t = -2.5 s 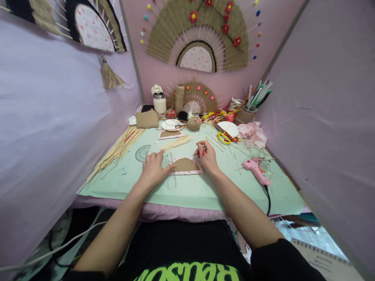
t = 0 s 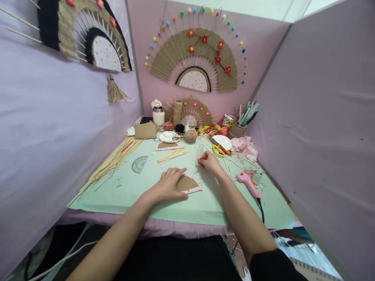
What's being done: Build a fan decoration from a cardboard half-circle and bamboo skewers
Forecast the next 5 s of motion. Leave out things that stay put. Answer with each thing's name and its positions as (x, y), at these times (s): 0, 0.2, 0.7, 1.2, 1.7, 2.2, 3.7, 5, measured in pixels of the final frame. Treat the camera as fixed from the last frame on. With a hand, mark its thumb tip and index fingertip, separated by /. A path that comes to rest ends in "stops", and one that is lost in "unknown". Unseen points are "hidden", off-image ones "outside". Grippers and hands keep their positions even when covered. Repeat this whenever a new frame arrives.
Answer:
cardboard half-circle with pink trim: (187, 184) (183, 181) (177, 180) stops
red pen: (202, 158) (199, 155) (202, 152) (202, 145) (201, 148) stops
clear plastic ruler: (200, 153) (198, 151) (201, 146) (198, 143) (196, 143) (196, 143) hidden hidden
pink hot glue gun: (248, 183) (248, 183) (248, 183) (248, 183) (248, 183) (245, 180) (201, 173) (194, 175)
left hand: (188, 197)/(187, 170) (182, 189)/(186, 166) (182, 185)/(189, 162) (183, 185)/(187, 164) (166, 153)/(168, 153) (168, 154)/(170, 154) (178, 176)/(179, 170) (177, 177)/(179, 171)
right hand: (198, 159)/(202, 157) (198, 157)/(201, 155) (203, 152)/(206, 150) (207, 147)/(205, 143) (208, 161)/(207, 155) (241, 179)/(241, 176) (204, 175)/(201, 182) (198, 176)/(197, 185)

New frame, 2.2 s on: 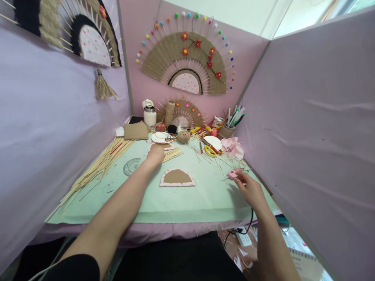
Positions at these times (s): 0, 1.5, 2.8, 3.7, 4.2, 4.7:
pink hot glue gun: (237, 177) (199, 172) (193, 175) (192, 176) (195, 175) (236, 174)
left hand: (163, 155)/(164, 156) (173, 177)/(175, 171) (173, 178)/(174, 172) (173, 179)/(175, 172) (173, 178)/(175, 172) (175, 181)/(176, 173)
right hand: (234, 177)/(233, 174) (202, 174)/(198, 181) (195, 176)/(195, 185) (195, 178)/(196, 188) (197, 177)/(197, 187) (235, 175)/(236, 175)

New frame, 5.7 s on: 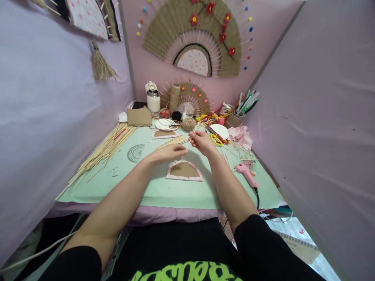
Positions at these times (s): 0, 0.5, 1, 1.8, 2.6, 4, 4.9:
single bamboo skewer: (190, 140) (187, 154) stops
left hand: (188, 153)/(187, 153) (176, 173)/(179, 160) (178, 173)/(181, 162) (177, 173)/(181, 162) (176, 148)/(175, 145) (188, 157)/(183, 159) (187, 157)/(183, 159)
right hand: (186, 133)/(189, 137) (185, 140)/(189, 144) (184, 141)/(188, 145) (184, 143)/(187, 145) (183, 143)/(187, 147) (185, 147)/(186, 146) (187, 146)/(186, 144)

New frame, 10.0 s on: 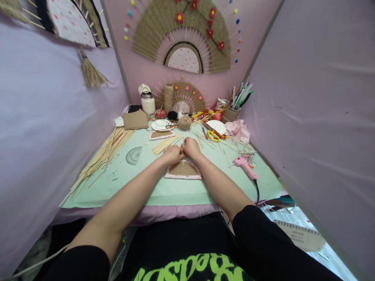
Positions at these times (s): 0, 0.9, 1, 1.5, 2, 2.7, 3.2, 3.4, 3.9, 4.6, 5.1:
left hand: (185, 155)/(181, 158) (174, 178)/(176, 163) (176, 179)/(176, 163) (180, 180)/(178, 166) (179, 155)/(176, 152) (183, 146)/(184, 144) (183, 149)/(184, 148) (183, 149)/(184, 148) (183, 149)/(184, 149) (176, 145)/(179, 143) (166, 140)/(169, 139)
right hand: (184, 144)/(184, 143) (188, 152)/(189, 152) (189, 161)/(189, 157) (195, 181)/(191, 165) (194, 180)/(190, 164) (191, 165)/(185, 164) stops

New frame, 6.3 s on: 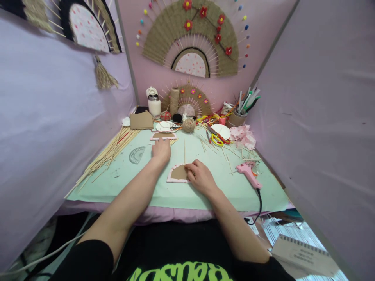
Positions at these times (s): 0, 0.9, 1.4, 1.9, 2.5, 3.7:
left hand: (166, 145)/(168, 143) (183, 150)/(188, 149) stops

